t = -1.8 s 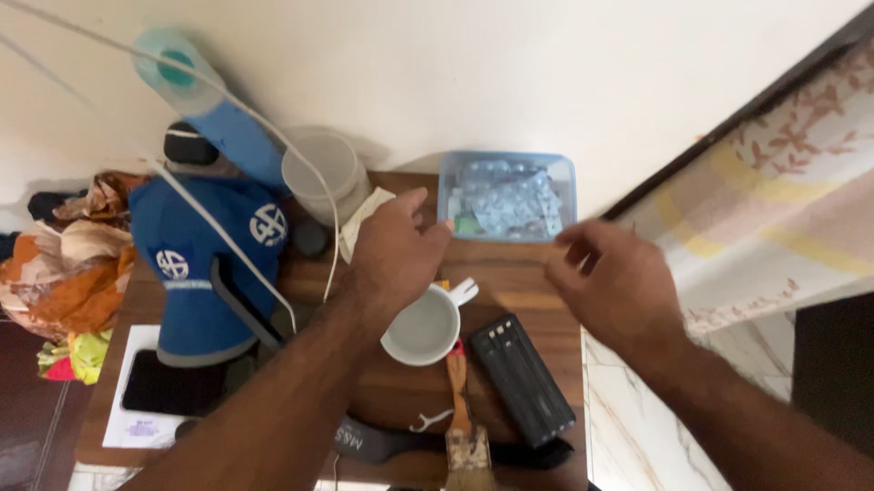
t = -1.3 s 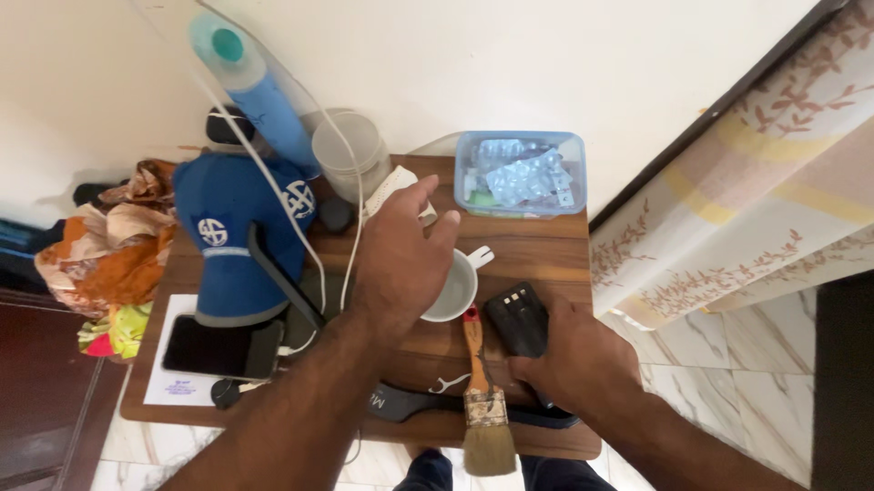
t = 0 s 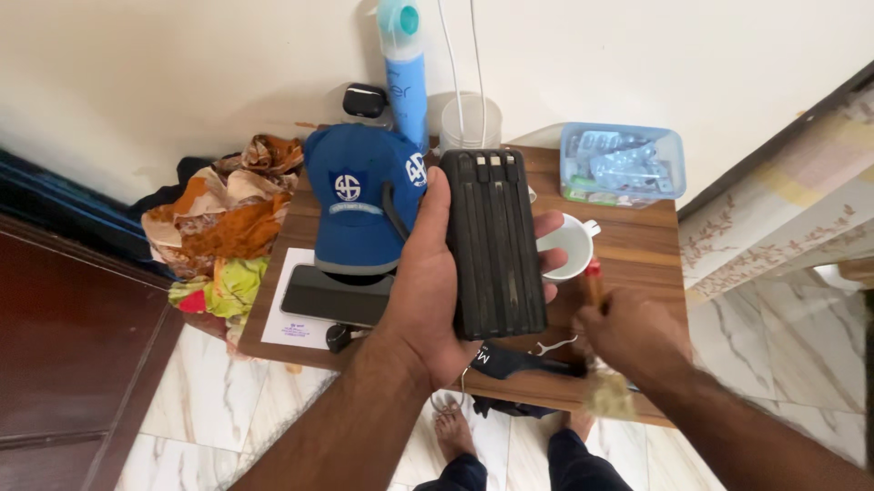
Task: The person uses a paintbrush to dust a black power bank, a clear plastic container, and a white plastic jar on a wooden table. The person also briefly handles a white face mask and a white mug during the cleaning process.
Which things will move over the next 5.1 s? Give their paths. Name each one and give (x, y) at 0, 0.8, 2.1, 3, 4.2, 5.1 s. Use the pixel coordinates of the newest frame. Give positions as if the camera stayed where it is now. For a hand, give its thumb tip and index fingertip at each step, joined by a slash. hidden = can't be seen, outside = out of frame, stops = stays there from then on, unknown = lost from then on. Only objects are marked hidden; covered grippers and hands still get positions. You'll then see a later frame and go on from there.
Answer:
black power bank: (493, 243) (697, 229) (862, 384) outside hidden outside
paintbrush with red-tipped wooden handle: (601, 341) outside hidden hidden hidden hidden
left hand: (427, 175)/(527, 190) (624, 85)/(726, 121) (817, 198)/outside unknown
right hand: (580, 307)/(602, 325) outside unknown

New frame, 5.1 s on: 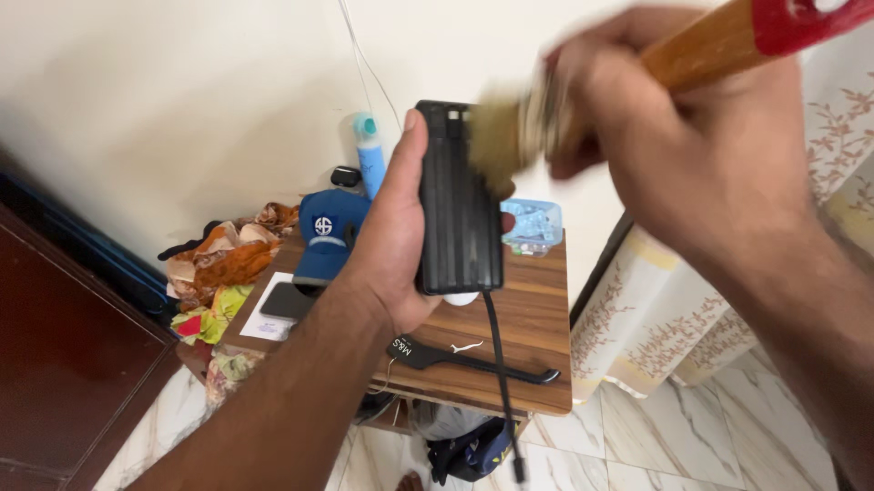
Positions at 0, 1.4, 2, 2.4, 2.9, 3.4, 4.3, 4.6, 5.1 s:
black power bank: (459, 199) (471, 191) (440, 162) (458, 129) (436, 140) (420, 245) (411, 261) (421, 278) (423, 241)
paintbrush with red-tipped wooden handle: (655, 71) (630, 179) (720, 170) outside (585, 67) (559, 221) (538, 323) (561, 222) (533, 331)
left hand: (408, 109)/(498, 144) (423, 104)/(512, 149) (382, 74)/(476, 112) (415, 17)/(510, 86) (367, 48)/(478, 103) (383, 156)/(473, 207) (370, 192)/(449, 237) (377, 196)/(464, 242) (374, 176)/(458, 226)
right hand: (585, 45)/(558, 64) (553, 156)/(552, 176) (669, 89)/(614, 120) outside (489, 41)/outside (477, 201)/(482, 167) (466, 286)/(469, 267) (484, 213)/(493, 185) (451, 300)/(470, 267)

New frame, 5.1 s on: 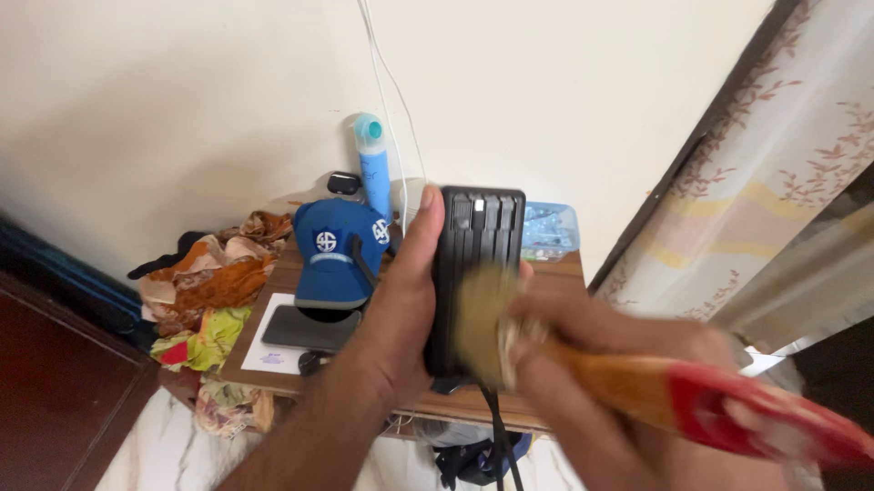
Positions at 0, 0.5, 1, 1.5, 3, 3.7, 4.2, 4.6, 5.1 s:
black power bank: (472, 270) (464, 250) (495, 253) (497, 247) (470, 232) (479, 220) (473, 230) (504, 253) (499, 240)
paintbrush with red-tipped wooden handle: (628, 385) (683, 313) (621, 246) (615, 233) (689, 184) (608, 295) (617, 301) (605, 199) (650, 175)
left hand: (416, 196)/(507, 250) (414, 159)/(502, 209) (442, 160)/(539, 205) (447, 147)/(543, 203) (407, 113)/(520, 162) (420, 134)/(513, 194) (409, 141)/(506, 192) (450, 153)/(551, 197) (443, 140)/(540, 191)
right hand: (525, 348)/(533, 302) (576, 296)/(572, 264) (582, 246)/(533, 184) (581, 221)/(537, 180) (564, 163)/(554, 135) (513, 296)/(505, 288) (545, 307)/(532, 306) (560, 211)/(523, 175) (606, 249)/(599, 259)

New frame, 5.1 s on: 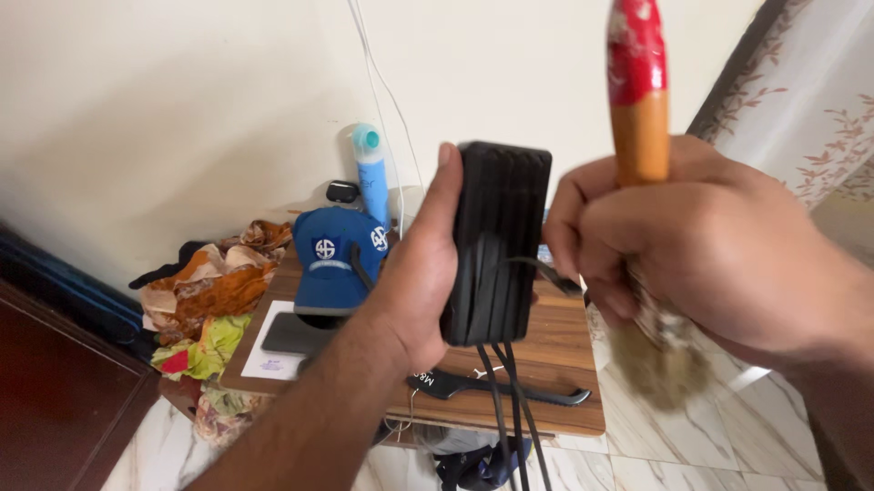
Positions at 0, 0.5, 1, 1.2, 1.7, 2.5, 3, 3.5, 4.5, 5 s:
black power bank: (496, 243) (478, 203) (449, 174) (456, 193) (470, 195) (468, 212) (491, 213) (472, 230) (453, 192) (485, 212)
paintbrush with red-tipped wooden handle: (645, 177) (806, 71) (616, 307) (655, 237) (677, 215) (684, 144) (714, 110) (687, 255) (698, 306) (664, 305)
left hand: (439, 145)/(537, 194) (411, 92)/(520, 152) (360, 76)/(486, 117) (382, 107)/(490, 150) (397, 107)/(507, 148) (429, 114)/(499, 174) (459, 110)/(497, 153) (434, 131)/(484, 171) (343, 85)/(472, 106) (398, 93)/(522, 148)
right hand: (601, 252)/(595, 262) (725, 67)/(689, 80) (490, 274)/(478, 250) (530, 191)/(516, 166) (553, 176)/(533, 158) (566, 138)/(540, 139) (601, 101)/(568, 102) (585, 270)/(568, 286) (592, 231)/(574, 207) (562, 206)/(545, 179)

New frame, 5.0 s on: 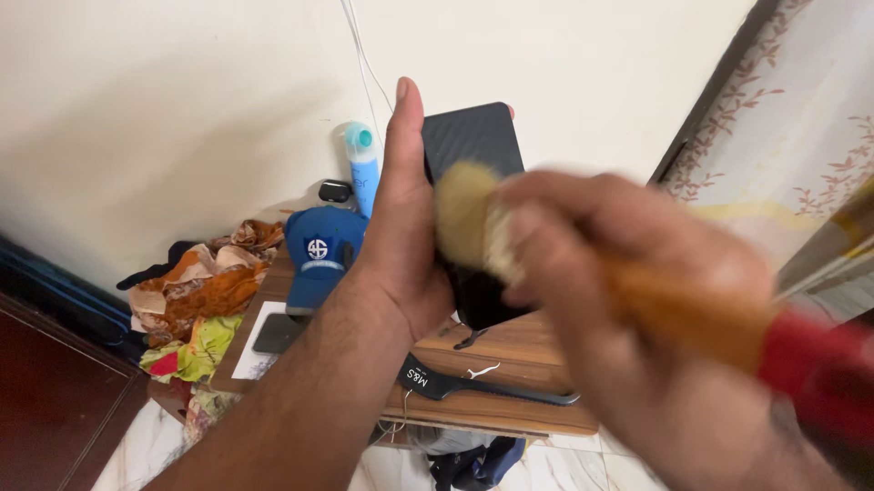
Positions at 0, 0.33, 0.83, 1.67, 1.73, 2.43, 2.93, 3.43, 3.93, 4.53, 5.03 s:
black power bank: (478, 211) (467, 218) (489, 229) (458, 227) (457, 231) (467, 218) (490, 235) (508, 237) (505, 243) (508, 262) (514, 251)
paintbrush with red-tipped wooden handle: (655, 303) (707, 164) (702, 187) (582, 341) (606, 325) (588, 274) (625, 276) (615, 302) (614, 291) (611, 320) (619, 323)
left hand: (390, 92)/(514, 148) (537, 225)/(507, 193) (545, 271)/(488, 185) (413, 139)/(476, 198) (413, 135)/(475, 199) (397, 136)/(459, 171) (465, 150)/(475, 187) (542, 197)/(507, 175) (540, 212)/(478, 134) (519, 197)/(512, 185) (524, 188)/(504, 169)
right hand: (553, 204)/(537, 178) (722, 117)/(674, 112) (607, 156)/(575, 162) (493, 300)/(481, 310) (498, 283)/(485, 299) (533, 283)/(523, 204) (544, 303)/(557, 248) (538, 286)/(545, 305) (537, 264)/(559, 272) (537, 292)/(548, 303) (546, 294)/(561, 304)

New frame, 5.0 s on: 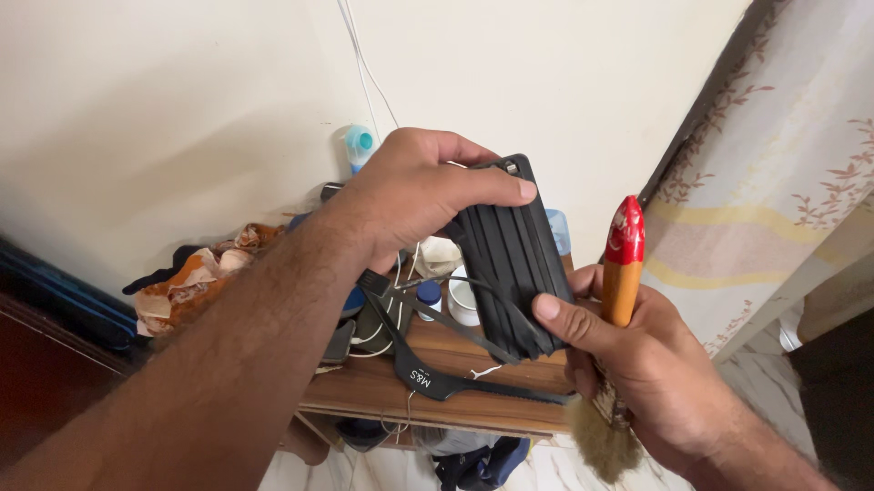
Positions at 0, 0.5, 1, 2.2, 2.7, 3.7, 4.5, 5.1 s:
black power bank: (511, 256) (545, 212) (573, 177) (588, 159) (587, 186) (590, 173) (560, 204) (552, 232)
paintbrush with red-tipped wooden handle: (615, 327) (649, 294) (674, 254) (782, 157) (779, 88) (727, 112) (730, 126) (667, 126)
left hand: (519, 194)/(500, 175) (350, 89)/(501, 151) (571, 275)/(512, 173) (576, 250)/(539, 154) (579, 268)/(547, 179) (471, 128)/(651, 184) (478, 162)/(604, 197) (479, 190)/(596, 223)
right hand: (542, 299)/(558, 308) (584, 260)/(582, 285) (629, 209)/(602, 235) (688, 99)/(690, 103) (654, 99)/(681, 78) (649, 72)/(622, 119) (604, 125)/(628, 151) (564, 162)/(601, 146)

